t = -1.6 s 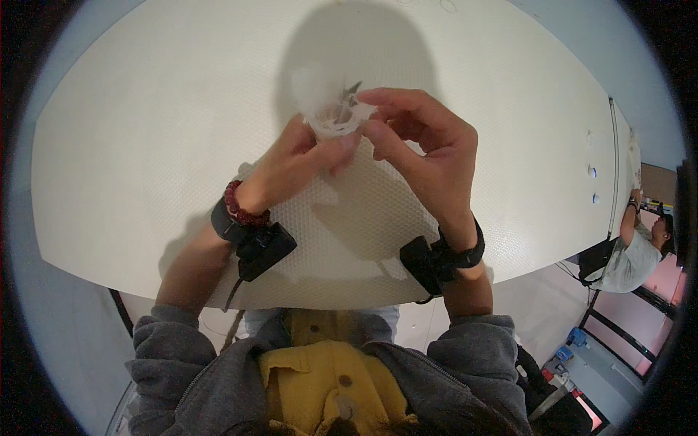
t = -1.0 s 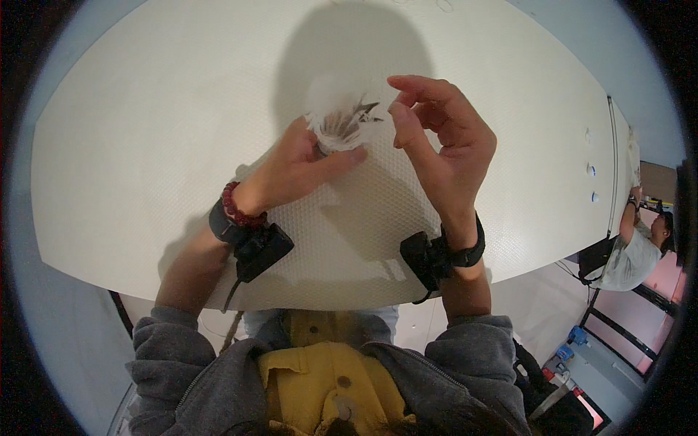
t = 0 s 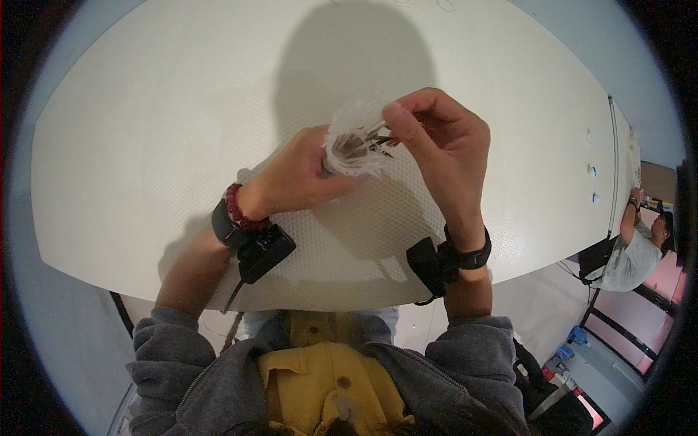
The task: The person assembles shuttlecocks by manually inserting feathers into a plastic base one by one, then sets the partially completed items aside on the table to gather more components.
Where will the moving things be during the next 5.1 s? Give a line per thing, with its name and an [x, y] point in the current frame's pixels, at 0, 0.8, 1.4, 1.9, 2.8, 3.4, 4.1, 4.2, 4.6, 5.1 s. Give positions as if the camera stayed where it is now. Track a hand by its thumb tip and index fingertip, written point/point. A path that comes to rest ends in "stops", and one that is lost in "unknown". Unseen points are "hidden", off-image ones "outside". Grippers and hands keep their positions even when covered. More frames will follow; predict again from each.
left hand: [365, 179]/[367, 148] [367, 178]/[372, 120] [369, 180]/[375, 128] [363, 176]/[375, 135] [366, 178]/[374, 136] [363, 174]/[375, 136] [369, 178]/[378, 142] stops
right hand: [389, 114]/[388, 115] [382, 122]/[390, 121] [390, 125]/[397, 125] [392, 127]/[397, 121] [391, 132]/[399, 130] [388, 129]/[395, 128] [387, 133]/[396, 134] [383, 135]/[393, 135] [400, 108]/[398, 106] [393, 123]/[396, 119]

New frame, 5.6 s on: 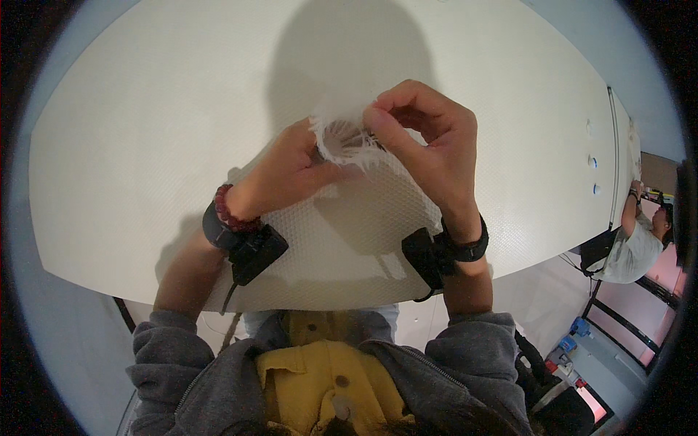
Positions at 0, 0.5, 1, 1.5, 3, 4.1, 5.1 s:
white feather shuttlecock with blue band: [345, 134] [350, 143] [360, 138] [366, 141] [349, 154] [352, 159] [348, 161]
left hand: [358, 171]/[363, 132] [355, 183]/[367, 138] [352, 169]/[371, 121] [355, 175]/[365, 117] [341, 185]/[369, 134] [343, 183]/[369, 134] [335, 149]/[338, 116]
right hand: [372, 117]/[374, 110] [373, 117]/[370, 96] [383, 102]/[376, 94] [405, 96]/[406, 93] [381, 119]/[390, 116] [375, 131]/[380, 105] [344, 159]/[349, 142]

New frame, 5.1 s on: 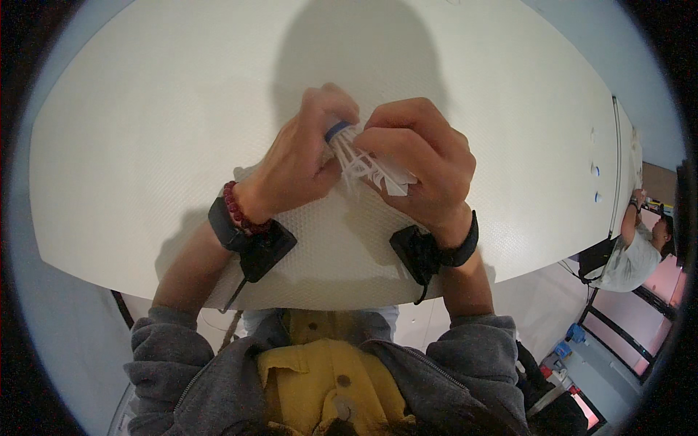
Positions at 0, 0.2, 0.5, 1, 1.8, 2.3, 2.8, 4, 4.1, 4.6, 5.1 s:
white feather shuttlecock with blue band: [358, 159] [361, 159] [363, 159] [369, 146] [373, 141] [363, 138] [357, 161] [368, 158] stops
left hand: [344, 146]/[350, 113] [344, 148]/[348, 115] [355, 158]/[353, 125] [355, 169]/[361, 133] [359, 170]/[360, 134] [344, 139]/[360, 113] [344, 138]/[363, 118] [349, 144]/[369, 123] [348, 144]/[366, 123] [349, 149]/[363, 130] [351, 146]/[361, 128]
right hand: [354, 157]/[361, 139] [358, 156]/[364, 138] [370, 152]/[366, 135] [392, 116]/[400, 111] [402, 101]/[410, 100] [384, 135]/[380, 117] [355, 156]/[356, 137] [361, 158]/[371, 137] [362, 157]/[369, 135] [383, 152]/[373, 133] [382, 146]/[368, 129]

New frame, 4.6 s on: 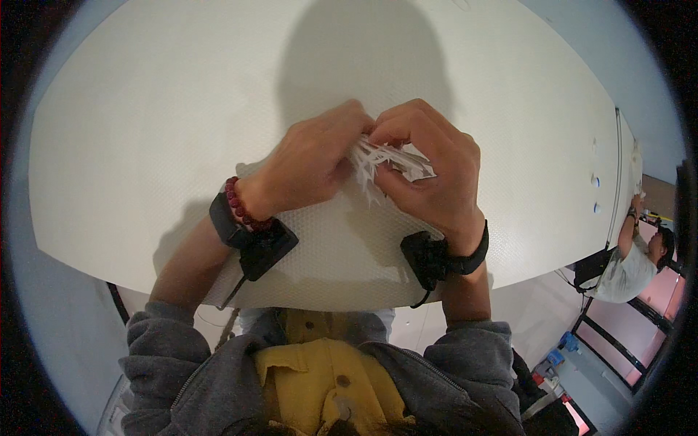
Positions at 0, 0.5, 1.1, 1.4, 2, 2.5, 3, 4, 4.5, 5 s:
white feather shuttlecock with blue band: [376, 160] [375, 158] [376, 144] [374, 143] [374, 143] [370, 145] [376, 144] [377, 134] stops
left hand: [353, 152]/[368, 134] [356, 149]/[367, 132] [363, 173]/[383, 137] [360, 173]/[381, 125] [357, 174]/[383, 131] [356, 169]/[368, 109] [363, 170]/[376, 125] [372, 169]/[382, 126] [373, 165]/[381, 123] [372, 162]/[377, 121]
right hand: [388, 158]/[379, 138] [387, 151]/[375, 134] [404, 118]/[414, 120] [392, 125]/[404, 124] [399, 123]/[406, 121] [391, 128]/[400, 129] [406, 119]/[414, 122] [418, 112]/[411, 106] [423, 109]/[421, 118] [432, 109]/[426, 108]

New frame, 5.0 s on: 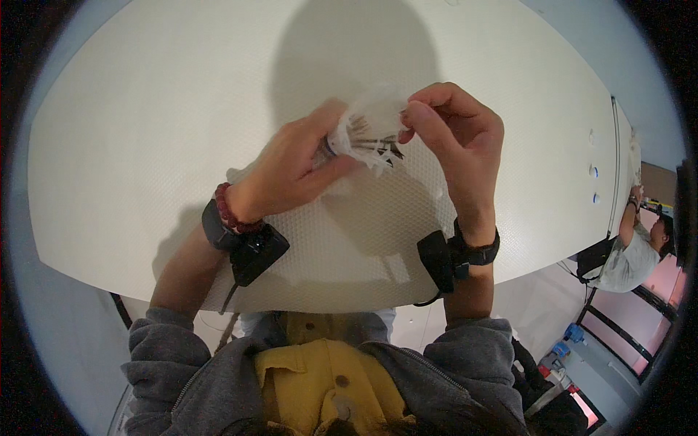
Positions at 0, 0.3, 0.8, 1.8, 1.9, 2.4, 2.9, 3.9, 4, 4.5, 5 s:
white feather shuttlecock with blue band: [365, 132] [363, 137] [363, 134] [363, 132] [364, 132] [360, 137] [359, 133] [359, 153] [358, 154] [364, 134] [363, 145]
left hand: [361, 162]/[365, 121] [356, 166]/[360, 129] [353, 156]/[355, 122] [354, 156]/[354, 125] [354, 157]/[355, 125] [353, 163]/[357, 127] [352, 158]/[354, 118] [343, 142]/[345, 111] [341, 142]/[344, 110] [350, 157]/[355, 117] [350, 168]/[357, 126]
right hand: [418, 105]/[412, 105] [405, 112]/[401, 111] [391, 118]/[395, 119] [397, 112]/[400, 114] [401, 111]/[401, 112] [393, 115]/[401, 111] [391, 115]/[401, 105] [363, 160]/[370, 127] [361, 160]/[366, 124] [374, 135]/[378, 115] [386, 143]/[392, 130]

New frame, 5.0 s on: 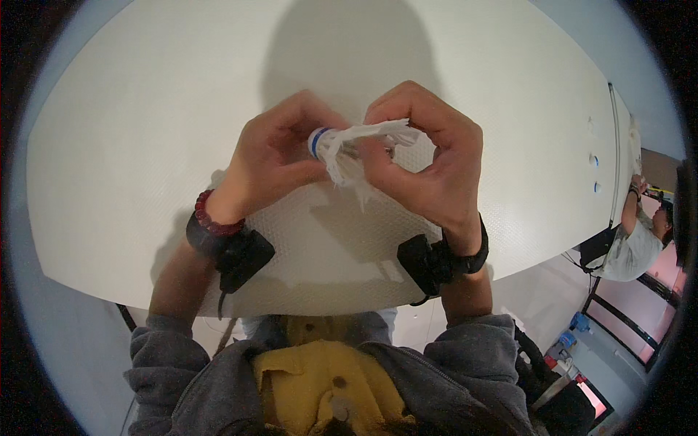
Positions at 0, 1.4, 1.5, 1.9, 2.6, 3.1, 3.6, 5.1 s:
white feather shuttlecock with blue band: [349, 146] [341, 154] [340, 153] [354, 157] [341, 175] [344, 171] [333, 133] [355, 178]
left hand: [338, 170]/[342, 126] [329, 172]/[336, 131] [329, 172]/[336, 131] [336, 170]/[341, 122] [313, 157]/[334, 120] [311, 159]/[332, 125] [272, 105]/[331, 109] [316, 182]/[325, 133]
right hand: [372, 142]/[377, 129] [361, 149]/[375, 143] [360, 148]/[372, 138] [351, 160]/[363, 135] [352, 162]/[348, 154] [346, 170]/[342, 142] [372, 133]/[381, 102] [334, 169]/[346, 139]

